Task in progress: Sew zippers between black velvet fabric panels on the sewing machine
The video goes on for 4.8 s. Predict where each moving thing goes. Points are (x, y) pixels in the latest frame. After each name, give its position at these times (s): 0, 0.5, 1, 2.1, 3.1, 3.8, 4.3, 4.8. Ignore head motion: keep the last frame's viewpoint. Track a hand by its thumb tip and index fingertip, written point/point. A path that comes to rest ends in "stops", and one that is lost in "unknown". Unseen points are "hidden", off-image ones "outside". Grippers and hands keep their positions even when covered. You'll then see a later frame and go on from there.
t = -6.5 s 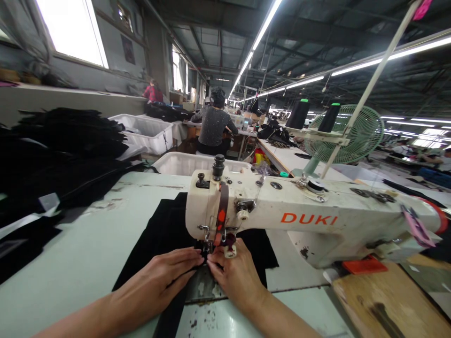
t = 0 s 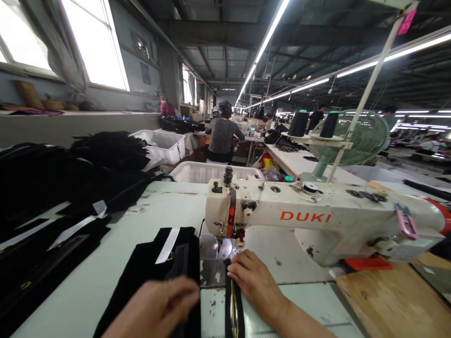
black velvet panel with white label and leather trim: hidden (187, 288) (181, 271) (178, 273) (176, 265) (178, 268) (175, 307) (172, 308)
black zipper with gold teeth: (233, 302) (227, 295) (226, 289) (224, 285) (223, 280) (224, 282) (226, 322) (258, 270)
right hand: (230, 274)/(224, 276) (225, 290)/(218, 265) (221, 288)/(218, 264) (217, 292)/(219, 269) (220, 277)/(220, 256) (227, 275)/(221, 254) outside (275, 269)/(270, 284)

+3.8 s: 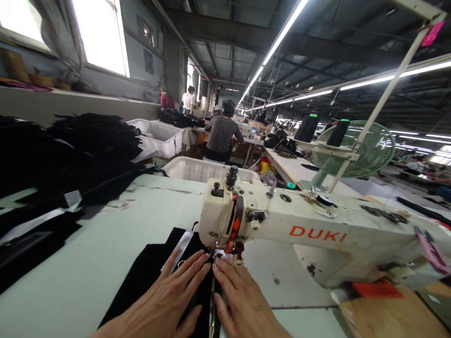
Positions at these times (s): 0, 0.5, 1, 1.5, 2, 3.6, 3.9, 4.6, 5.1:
black velvet panel with white label and leather trim: (159, 284) outside outside outside outside hidden hidden (161, 286) (166, 287)
black zipper with gold teeth: (213, 302) outside (258, 296) outside outside (214, 287) (213, 307) (213, 315) (214, 318)
left hand: (194, 297)/(216, 265) outside unknown
right hand: (217, 294)/(212, 267) outside (282, 299)/(270, 313) outside outside (224, 296)/(222, 275) (224, 288)/(220, 286) (224, 293)/(224, 285) (228, 265)/(227, 261)

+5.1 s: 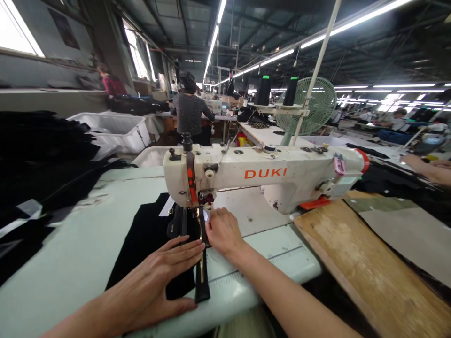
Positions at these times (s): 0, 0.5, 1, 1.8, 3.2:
black velvet panel with white label and leather trim: (154, 244) (153, 242) (153, 244) (148, 237) (153, 214)
black zipper with gold teeth: (202, 253) (199, 251) (199, 250) (197, 242) (195, 221)
left hand: (190, 298)/(209, 254) (191, 289)/(207, 255) (186, 292)/(205, 255) (178, 297)/(194, 255) (182, 262)/(194, 226)
right hand: (208, 219)/(208, 218) (205, 214)/(205, 215) (209, 208)/(207, 203) (207, 248)/(194, 238) (209, 235)/(194, 226)

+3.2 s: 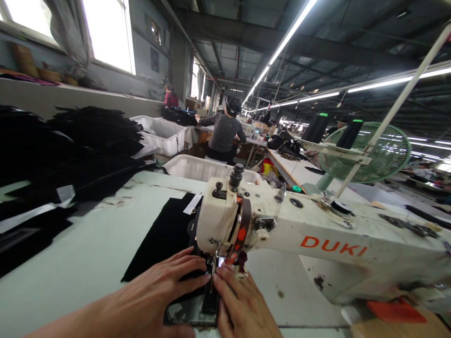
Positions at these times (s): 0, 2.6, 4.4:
black velvet panel with white label and leather trim: (169, 242) outside hidden
black zipper with gold teeth: (212, 270) outside hidden
left hand: outside/(209, 278) outside/(163, 335) unknown
right hand: (225, 300)/(210, 278) outside/(200, 326) unknown

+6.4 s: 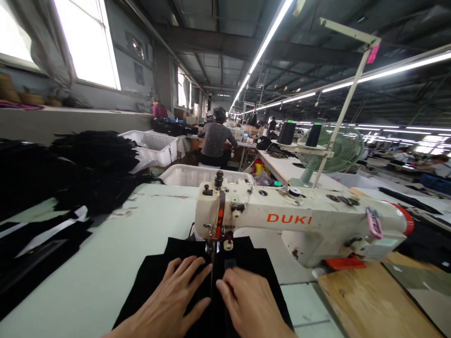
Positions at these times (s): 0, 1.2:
black velvet panel with white label and leather trim: (254, 286) (237, 244)
black zipper with gold teeth: (213, 286) (210, 272)
plain black velvet panel: (163, 291) (171, 271)
left hand: (205, 296)/(214, 267) (191, 288)/(209, 272)
right hand: (220, 287)/(218, 295) (209, 277)/(209, 268)

